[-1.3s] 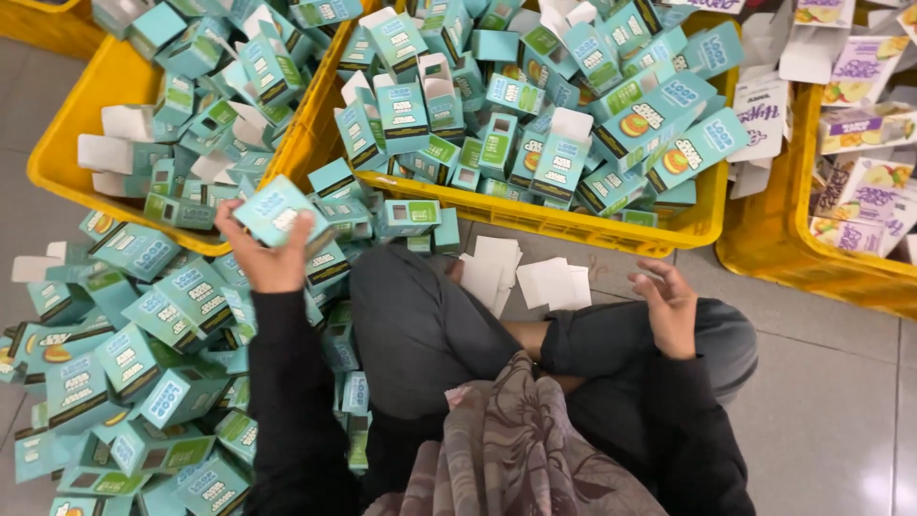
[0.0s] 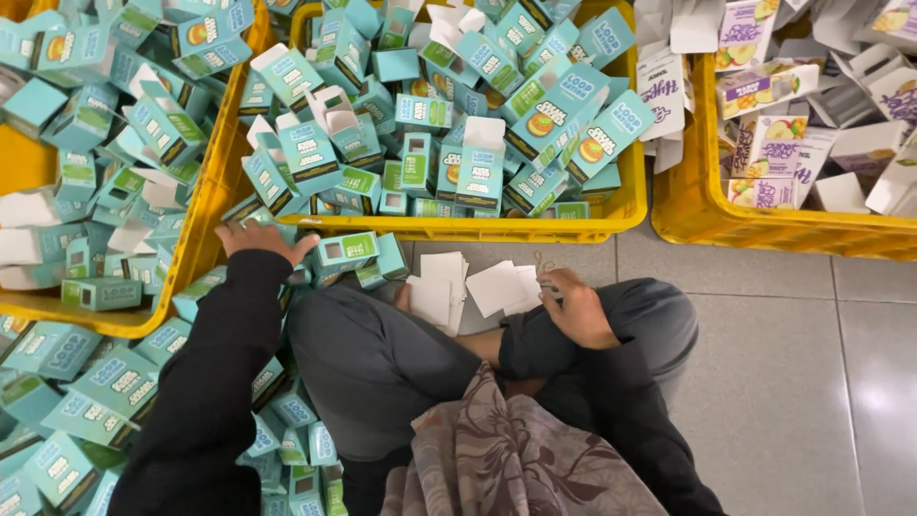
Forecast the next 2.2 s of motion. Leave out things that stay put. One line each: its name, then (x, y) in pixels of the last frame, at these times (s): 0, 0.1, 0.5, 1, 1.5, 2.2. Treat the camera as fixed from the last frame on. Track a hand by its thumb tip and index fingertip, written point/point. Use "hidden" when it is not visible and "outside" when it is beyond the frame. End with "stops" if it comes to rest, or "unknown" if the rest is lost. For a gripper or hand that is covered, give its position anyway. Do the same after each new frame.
teal carton box: (261, 229) (261, 226) (265, 248) stops
teal carton box with open white flap: (557, 112) (557, 112) (557, 112) (551, 106) (399, 192) (363, 211)
left hand: (314, 233)/(267, 234) (317, 235)/(265, 219) (567, 165)/(538, 87) (557, 160)/(529, 93) (439, 216)/(380, 176) (392, 237)/(358, 211)
right hand: (543, 295)/(538, 278) (541, 295)/(537, 278) (541, 293)/(539, 277) (542, 292)/(538, 278) (541, 300)/(537, 285) (500, 291)/(501, 259)

